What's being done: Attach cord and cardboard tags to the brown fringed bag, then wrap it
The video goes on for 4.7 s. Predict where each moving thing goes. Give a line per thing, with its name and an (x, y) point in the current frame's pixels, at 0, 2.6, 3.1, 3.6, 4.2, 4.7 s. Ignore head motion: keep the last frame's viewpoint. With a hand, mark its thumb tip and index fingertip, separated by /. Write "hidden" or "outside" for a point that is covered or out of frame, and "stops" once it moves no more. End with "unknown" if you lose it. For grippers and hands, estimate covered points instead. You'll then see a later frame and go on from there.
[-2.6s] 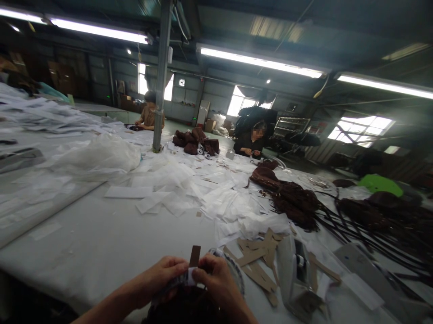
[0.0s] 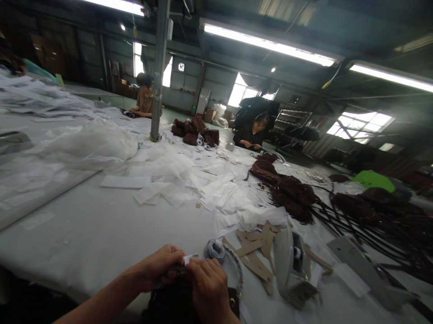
grey wrapped cord coil: (186, 263) (191, 259) (194, 260) (192, 259) (189, 256) (178, 248)
left hand: (186, 261)/(186, 266) (193, 251)/(189, 264) (195, 259)/(191, 271) (194, 255)/(190, 266) (190, 253)/(189, 264) (178, 247)/(180, 247)
right hand: (194, 266)/(186, 269) (261, 301)/(258, 305) (196, 265)/(192, 282) (194, 268)/(189, 271) (194, 265)/(189, 261) (187, 265)/(184, 257)

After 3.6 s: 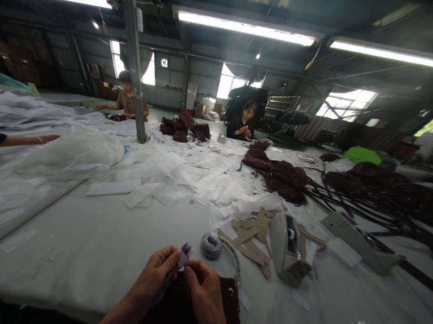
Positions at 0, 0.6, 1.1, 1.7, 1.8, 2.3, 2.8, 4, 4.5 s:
brown fringed bag: (186, 304) (186, 304) (186, 304) (186, 304) (186, 304) (186, 304) (186, 304) (186, 304) outside
grey wrapped cord coil: (183, 256) (180, 253) (168, 246) (171, 253) (169, 256) (165, 268) (170, 268) (168, 244) (170, 250)
left hand: (183, 251)/(182, 263) (180, 250)/(180, 261) (167, 246)/(170, 245) (163, 254)/(170, 257) (164, 253)/(170, 253) (175, 269)/(176, 261) (177, 264)/(179, 255) (159, 239)/(161, 239) (189, 291)/(190, 285)
right hand: (185, 264)/(181, 268) (185, 261)/(180, 258) (178, 262)/(174, 255) (172, 269)/(165, 266) (170, 271)/(164, 269) (166, 284)/(159, 282) (164, 279)/(161, 278) (238, 271)/(231, 271) (223, 237)/(224, 237)

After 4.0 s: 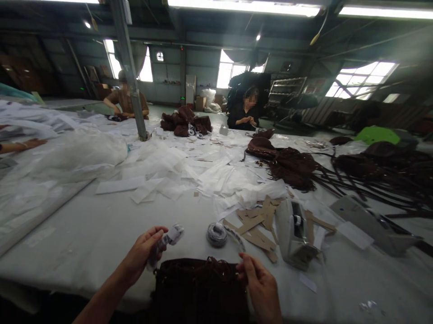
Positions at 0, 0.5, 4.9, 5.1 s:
brown fringed bag: (200, 293) (198, 308) (183, 254) (183, 254)
translucent white foam sheet: hidden hidden (171, 226) (175, 234)
left hand: (164, 231)/(166, 230) (195, 277)/(197, 272) (159, 216)/(174, 218) (162, 222)/(177, 223)
right hand: (242, 257)/(236, 258) (227, 227)/(229, 226) (186, 222)/(192, 231) (185, 225)/(192, 234)

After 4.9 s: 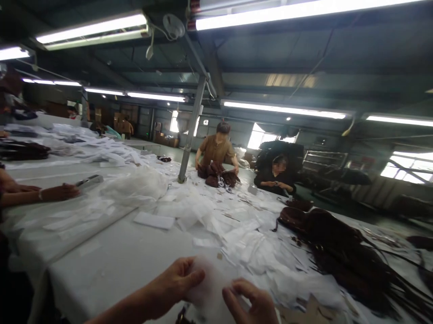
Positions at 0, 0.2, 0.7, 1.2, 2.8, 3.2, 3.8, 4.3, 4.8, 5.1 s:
translucent white foam sheet: (211, 286) (214, 297) (214, 309) (213, 322) hidden (226, 276) (224, 293) (189, 273) (185, 307) outside
small white foam piece: hidden hidden hidden hidden hidden (190, 279) hidden hidden (192, 267) (192, 267)
left hand: (209, 270)/(214, 278) (210, 278)/(216, 284) (205, 270)/(211, 278) (200, 271)/(202, 281) (211, 277)/(209, 279) (202, 256)/(201, 261) (215, 266)/(212, 276) (173, 250)/(167, 256) (176, 265)/(179, 252) (185, 288)/(180, 300)
right hand: (224, 288)/(226, 303) (223, 290)/(225, 306) (226, 292)/(227, 276) (223, 296)/(226, 321) unknown

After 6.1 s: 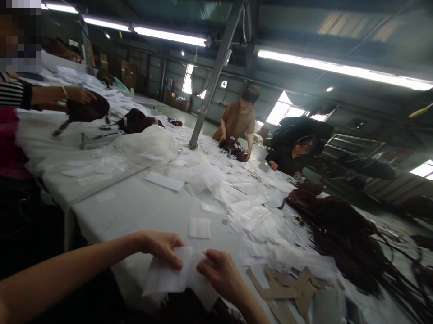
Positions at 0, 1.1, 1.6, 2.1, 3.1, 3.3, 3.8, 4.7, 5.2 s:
translucent white foam sheet: (179, 274) (204, 245) (206, 235) (203, 228) hidden hidden hidden hidden hidden
long white foam strip: hidden hidden hidden hidden (209, 203) (206, 203) (230, 198) (242, 215) (250, 244)
left hand: (182, 266)/(181, 266) (202, 240)/(208, 227) (212, 223)/(212, 221) (202, 191)/(199, 188) (208, 217)/(212, 214) (198, 205)/(203, 203) (182, 177)/(180, 176) (227, 184)/(236, 197) (247, 232)/(254, 230)
right hand: (201, 268)/(205, 274) (215, 237)/(217, 225) (217, 232)/(220, 224) (226, 226)/(226, 224) (217, 201)/(215, 207) (213, 203)/(211, 205) (235, 199)/(233, 202) (253, 212)/(252, 219) (266, 245)/(258, 252)

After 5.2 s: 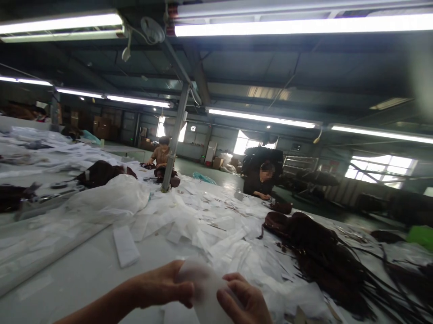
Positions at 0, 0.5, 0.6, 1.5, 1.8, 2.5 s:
long white foam strip: (205, 293) (206, 316) (203, 313) outside outside outside
left hand: (195, 279)/(210, 273) (196, 277)/(202, 290) (189, 273)/(193, 283) (185, 303)/(188, 299) outside (189, 309)/outside
right hand: (219, 288)/(217, 302) outside outside outside outside outside

